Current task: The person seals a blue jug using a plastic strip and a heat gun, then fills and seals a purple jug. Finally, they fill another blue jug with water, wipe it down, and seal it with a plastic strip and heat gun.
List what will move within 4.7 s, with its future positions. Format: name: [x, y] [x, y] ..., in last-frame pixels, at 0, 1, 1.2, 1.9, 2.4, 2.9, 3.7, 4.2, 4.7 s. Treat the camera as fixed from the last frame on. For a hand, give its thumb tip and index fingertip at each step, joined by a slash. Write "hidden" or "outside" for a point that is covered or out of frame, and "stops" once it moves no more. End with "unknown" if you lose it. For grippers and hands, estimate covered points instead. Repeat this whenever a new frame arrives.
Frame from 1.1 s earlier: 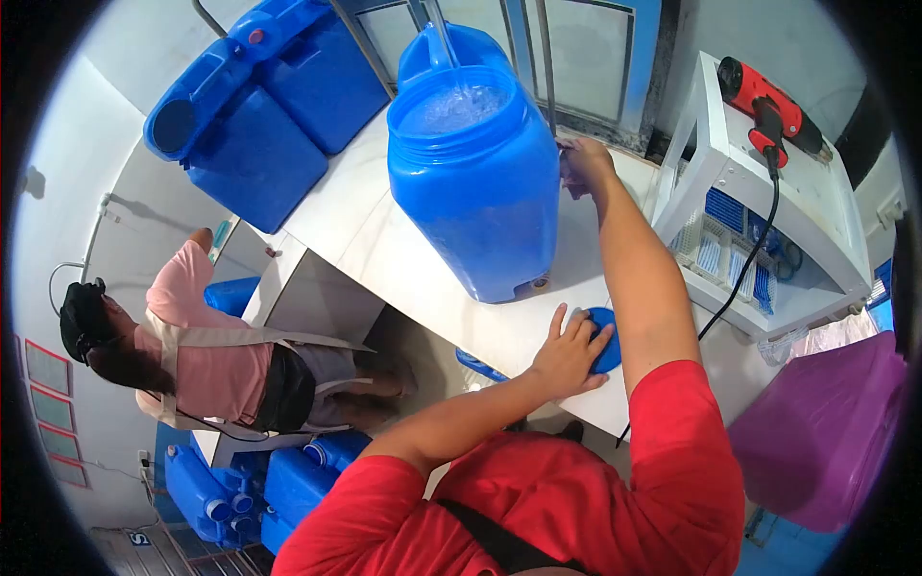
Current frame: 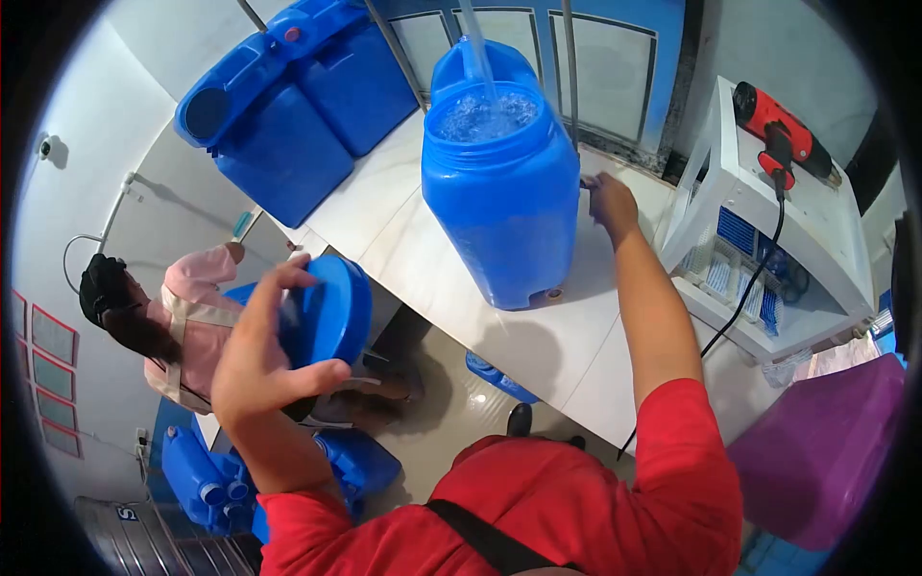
round blue jug cap: [326, 312] [368, 261] [325, 293] [491, 111] [482, 107] [482, 107] [482, 107] [521, 165] [517, 162]
pink cloth: hidden [521, 267] [555, 152] [719, 276] [802, 194] [812, 203] stops
left hand: [348, 374]/[312, 283] [327, 249]/[369, 235] [285, 289]/[322, 266] [532, 120]/[485, 80] [359, 74]/[386, 73] [536, 73]/[541, 82] [391, 104]/[416, 106] [584, 199]/[580, 119] [605, 152]/[523, 106]
right hand: [591, 180]/[593, 185] [507, 284]/[491, 260] [558, 157]/[558, 125] [753, 293]/[743, 249] [824, 196]/[837, 177] [746, 425]/[753, 413] [691, 237]/[692, 238] [732, 215]/[733, 213] [751, 196]/[761, 183]

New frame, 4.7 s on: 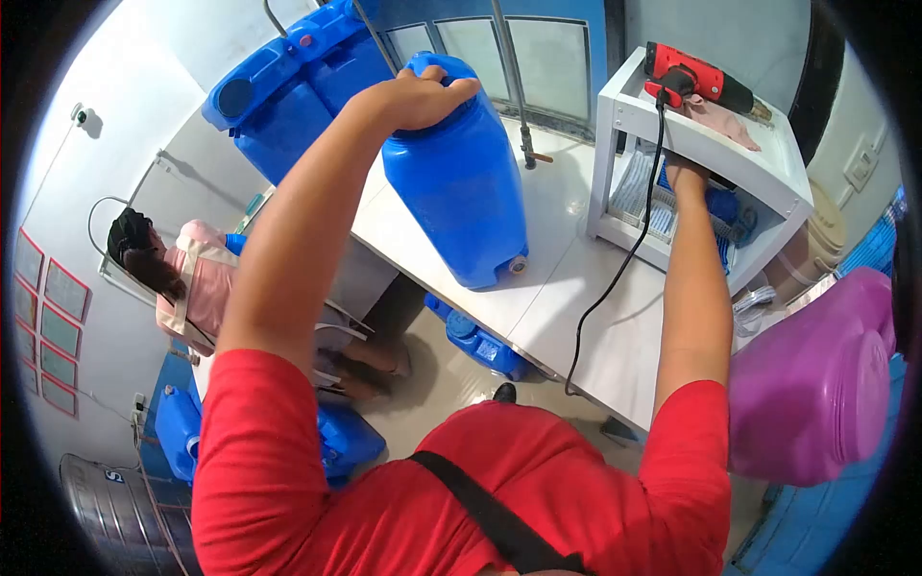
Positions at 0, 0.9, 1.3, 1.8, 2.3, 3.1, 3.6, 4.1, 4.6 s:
printed plastic seal strip: hidden [619, 246] [547, 189] [402, 187] [424, 79] [432, 121] [429, 127] [436, 119] [446, 120]
red and black heat gun: [694, 79] [694, 79] [694, 79] [694, 79] [694, 79] [696, 78] [723, 20] [764, 163] [722, 229]
left hand: [472, 82]/[437, 72] [609, 251]/[602, 224] [525, 236]/[477, 156] [396, 220]/[389, 113] [379, 98]/[387, 85] [442, 119]/[451, 51] [434, 120]/[462, 43] [429, 126]/[473, 59] [420, 138]/[475, 62]
right hand: [672, 138]/[685, 128] [639, 241]/[646, 231] [577, 183]/[569, 180] [451, 132]/[441, 130] [451, 57]/[464, 62] [650, 55]/[672, 72] [709, 39]/[700, 48] [692, 223]/[709, 173] [666, 288]/[680, 246]

